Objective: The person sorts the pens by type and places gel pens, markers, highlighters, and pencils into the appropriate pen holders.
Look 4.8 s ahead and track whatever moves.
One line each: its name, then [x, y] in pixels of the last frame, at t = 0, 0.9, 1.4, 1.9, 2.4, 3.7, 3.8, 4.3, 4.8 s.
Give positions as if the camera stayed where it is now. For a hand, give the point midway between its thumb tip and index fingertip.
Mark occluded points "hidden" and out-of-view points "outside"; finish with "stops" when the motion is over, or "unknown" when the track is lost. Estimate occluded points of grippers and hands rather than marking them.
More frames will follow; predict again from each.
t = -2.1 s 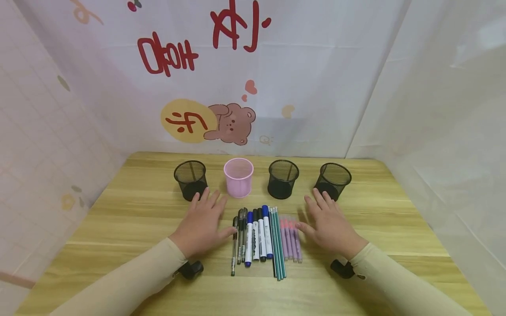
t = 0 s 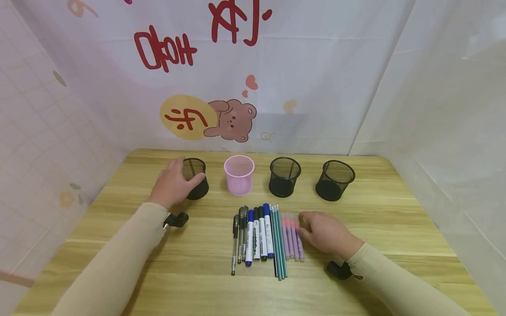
purple highlighter with pink tip: [300, 240] [300, 240] [300, 239] [306, 240] [301, 225] [261, 171] [256, 169] [235, 161] [228, 159]
right hand: [302, 231] [299, 222] [298, 223] [302, 226] [300, 206] [269, 161] [265, 159] [248, 153] [237, 152]

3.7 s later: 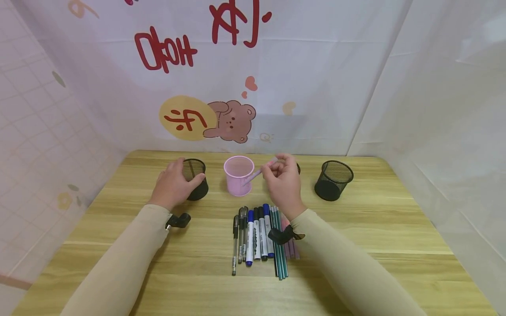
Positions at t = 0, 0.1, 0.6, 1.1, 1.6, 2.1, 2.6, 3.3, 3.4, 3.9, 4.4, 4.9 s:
purple highlighter with pink tip: [261, 171] [256, 169] [235, 162] [228, 159] [219, 162] [217, 166] [212, 167] [210, 168] [194, 172] hidden hidden hidden
right hand: [269, 161] [265, 159] [248, 153] [237, 152] [228, 156] [223, 160] [219, 163] [216, 164] [216, 165] [222, 165] [248, 172] [280, 194]

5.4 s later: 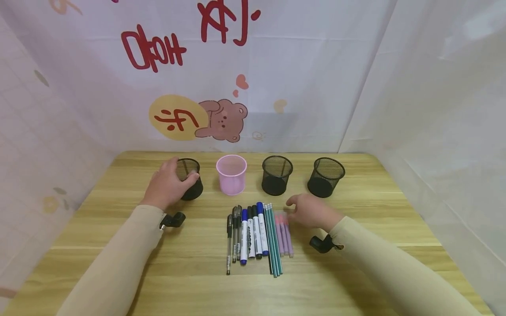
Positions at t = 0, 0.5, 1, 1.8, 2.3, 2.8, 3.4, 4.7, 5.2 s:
purple highlighter with pink tip: [289, 235] [289, 235] [290, 234] [292, 233] [294, 228] [291, 216] [276, 196] [244, 167] [228, 163]
right hand: [288, 212] [286, 219] [288, 220] [289, 220] [291, 214] [286, 198] [277, 181] [254, 158] [241, 155]

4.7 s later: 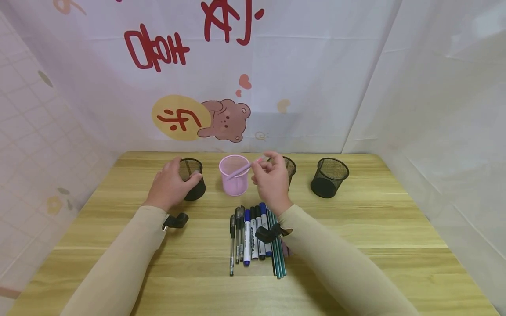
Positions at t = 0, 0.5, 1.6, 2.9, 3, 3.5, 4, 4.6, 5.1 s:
purple highlighter with pink tip: [247, 167] [231, 163] [216, 163] [209, 166] [208, 167] [192, 173] hidden hidden hidden
right hand: [258, 158] [244, 155] [226, 156] [217, 162] [216, 162] [215, 164] [217, 165] [220, 168] [232, 176]

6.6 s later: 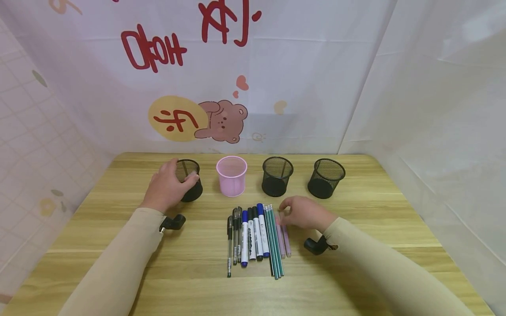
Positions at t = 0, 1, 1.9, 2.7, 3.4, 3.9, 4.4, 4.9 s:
purple highlighter with pink tip: [285, 235] [288, 235] [291, 231] [290, 218] [278, 197] [265, 185] [255, 173] [244, 165]
right hand: [281, 218] [284, 223] [288, 219] [284, 199] [282, 183] [272, 172] [264, 161] [256, 155]

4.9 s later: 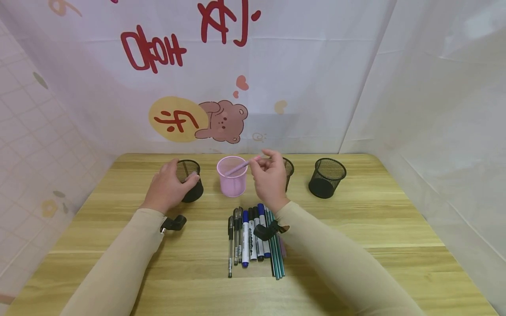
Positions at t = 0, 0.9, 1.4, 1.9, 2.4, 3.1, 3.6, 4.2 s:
purple highlighter with pink tip: [244, 165] [219, 161] [214, 163] [212, 164] [209, 165] [206, 167] [202, 170] [199, 171]
right hand: [256, 155] [231, 156] [223, 157] [221, 158] [215, 160] [208, 164] [206, 167] [202, 170]

